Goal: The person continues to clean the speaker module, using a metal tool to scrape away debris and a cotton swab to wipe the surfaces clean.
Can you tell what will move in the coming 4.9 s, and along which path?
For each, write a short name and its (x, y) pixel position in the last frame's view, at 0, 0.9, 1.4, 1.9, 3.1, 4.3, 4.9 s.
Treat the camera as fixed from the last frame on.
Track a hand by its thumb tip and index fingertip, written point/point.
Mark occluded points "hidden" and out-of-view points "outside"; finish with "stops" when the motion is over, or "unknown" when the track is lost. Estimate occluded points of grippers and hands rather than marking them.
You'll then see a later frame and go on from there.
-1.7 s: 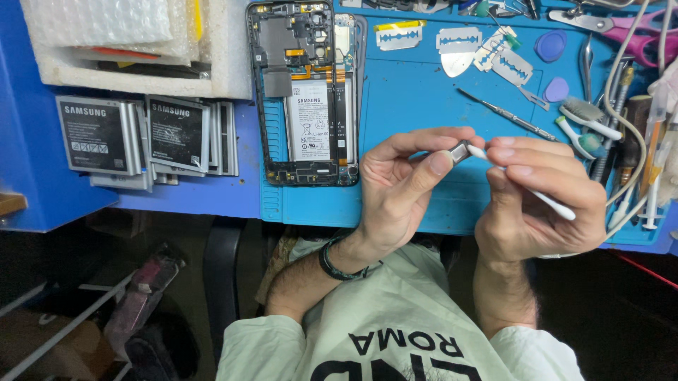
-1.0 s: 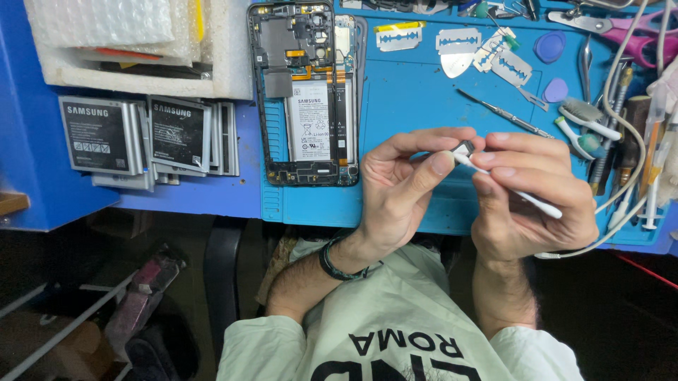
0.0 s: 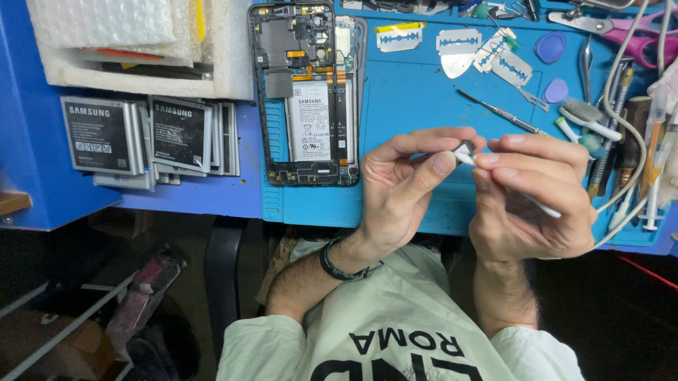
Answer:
white cotton swab: (509, 185) (512, 182) (511, 188) (508, 188) (506, 166) (558, 162) (544, 139)
right hand: (484, 162)/(508, 173) (485, 156)/(525, 172) (487, 172)/(515, 175) (484, 173)/(512, 178) (486, 151)/(524, 165) (560, 158)/(560, 158) (494, 166)/(512, 132)

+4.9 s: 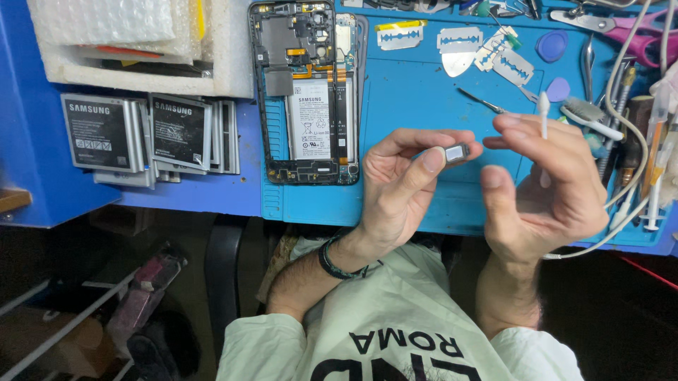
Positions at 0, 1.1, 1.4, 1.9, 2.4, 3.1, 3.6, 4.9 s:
small speaker module: (456, 153) (469, 161) (468, 160) (469, 153) (452, 153) (445, 157) stops
white cotton swab: (545, 139) (527, 149) (525, 147) (523, 143) (493, 146) (517, 185) (471, 223) (447, 217)
left hand: (438, 157)/(446, 144) (456, 174)/(462, 149) (449, 163)/(459, 150) (454, 154)/(461, 144) (391, 191)/(385, 178) (462, 195)/(457, 148) (474, 220)/(480, 223) (456, 207)/(459, 203)
right hand: (494, 165)/(513, 131) (466, 163)/(488, 150) (457, 160)/(488, 152) (461, 154)/(491, 151) (452, 158)/(470, 155) (484, 185)/(482, 180) (551, 232)/(552, 234) outside

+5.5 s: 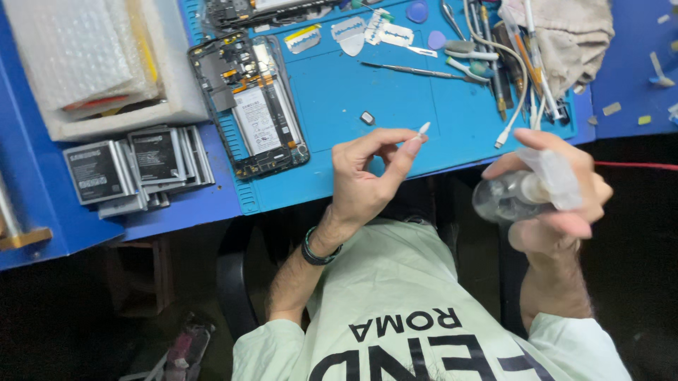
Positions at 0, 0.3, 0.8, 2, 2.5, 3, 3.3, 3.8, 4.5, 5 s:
small speaker module: (368, 119) (368, 119) (368, 119) (368, 119) (368, 119) (368, 119) (368, 119) (368, 119) (359, 128) (389, 124)
white cotton swab: (409, 147) (486, 162) (488, 162) (441, 152) (444, 156) (432, 149) (424, 150) (449, 123) (415, 103) (394, 108)
clear plastic spray bottle: (524, 193) (518, 205) (521, 203) hidden (559, 12) stops
left hand: (414, 142)/(420, 142) (494, 155)/(501, 160) (499, 160)/(502, 162) (453, 150)/(455, 144) (454, 155)/(459, 151) (444, 145)/(443, 144) (435, 144)/(425, 149) (404, 140)/(386, 122) (355, 123)/(347, 128) (375, 118)/(368, 111)
right hand: (581, 232)/(528, 134) (547, 204)/(500, 169) (566, 196)/(502, 180) unknown

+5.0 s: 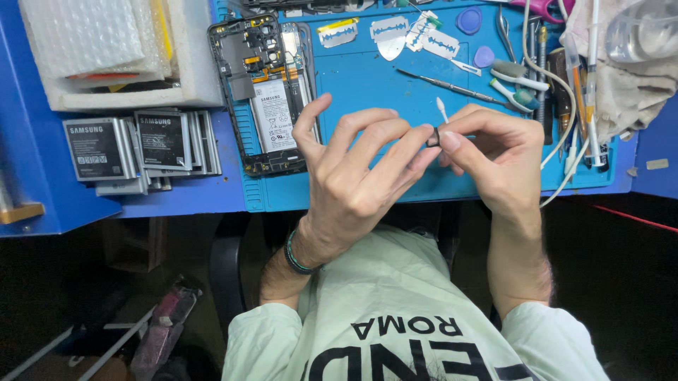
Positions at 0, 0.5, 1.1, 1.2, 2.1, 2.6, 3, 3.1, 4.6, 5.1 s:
small speaker module: (433, 138) (442, 150) (414, 132) (416, 135) (412, 116) (418, 117) stops
white cotton swab: (447, 125) (446, 129) (483, 133) (497, 136) (475, 125) (454, 129) (456, 132) (455, 131) (463, 128) (451, 131)
left hand: (433, 140)/(426, 131) (425, 149)/(441, 125) (395, 127)/(419, 120) (397, 127)/(421, 120) (394, 109)/(413, 98) (401, 112)/(413, 100) stops
right hand: (442, 134)/(439, 142) (450, 145)/(447, 153) (454, 177)/(470, 144) (450, 207)/(487, 138) (463, 118)/(481, 118) (443, 126)/(468, 127) (446, 125)/(468, 129) (445, 127)/(467, 131) (451, 125)/(473, 124) (439, 124)/(460, 127)

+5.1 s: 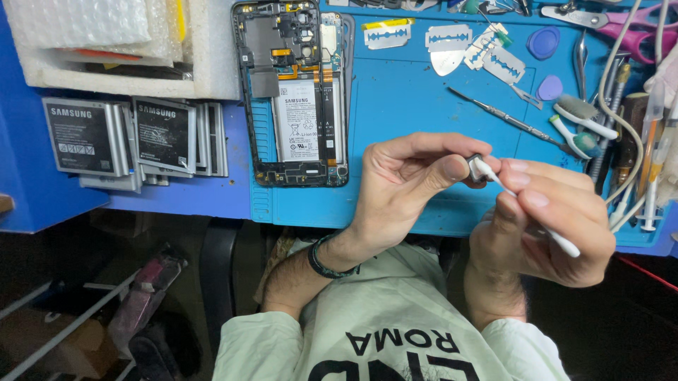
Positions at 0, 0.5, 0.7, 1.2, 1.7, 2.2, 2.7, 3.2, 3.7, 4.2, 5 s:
white cotton swab: (528, 207) (526, 208) (525, 208) (532, 205) (527, 207) (528, 204) (548, 208) (571, 154) (569, 184) (545, 159) (539, 202)
left hand: (463, 166)/(477, 150) (464, 166)/(479, 148) (464, 167)/(478, 149) (463, 167)/(477, 151) (464, 169)/(476, 150) (463, 166)/(477, 148) (459, 164)/(478, 147) (458, 164)/(478, 148) (456, 155)/(466, 137) (455, 156)/(466, 138) (471, 190)/(476, 164)
right hand: (516, 198)/(539, 203) (512, 210)/(536, 202) (510, 214)/(533, 203) (520, 200)/(543, 197) (515, 205)/(538, 200) (519, 196)/(562, 193) (538, 200)/(594, 202) (578, 155)/(569, 149) (537, 195)/(565, 152) (469, 173)/(523, 131) (477, 185)/(512, 184)

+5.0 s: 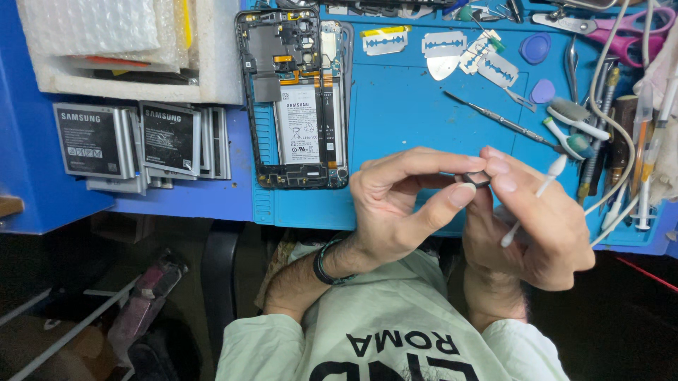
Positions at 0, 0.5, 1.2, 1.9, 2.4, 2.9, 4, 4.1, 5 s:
small speaker module: (476, 179) (473, 175) (455, 175) (468, 175) stops
white cotton swab: (534, 200) (520, 211) (574, 201) (569, 214) (534, 217) (529, 213) (537, 209) stops
left hand: (468, 189)/(473, 164) (469, 185)/(467, 155) (453, 182)/(459, 160) (469, 188)/(465, 164) stops
right hand: (474, 185)/(508, 183) (478, 183)/(488, 190) (560, 208)/(578, 180) (538, 193)/(570, 195) (510, 191)/(537, 200) (506, 189)/(533, 198) (516, 200)/(533, 192) (515, 199)/(533, 193) (515, 197)/(522, 189)

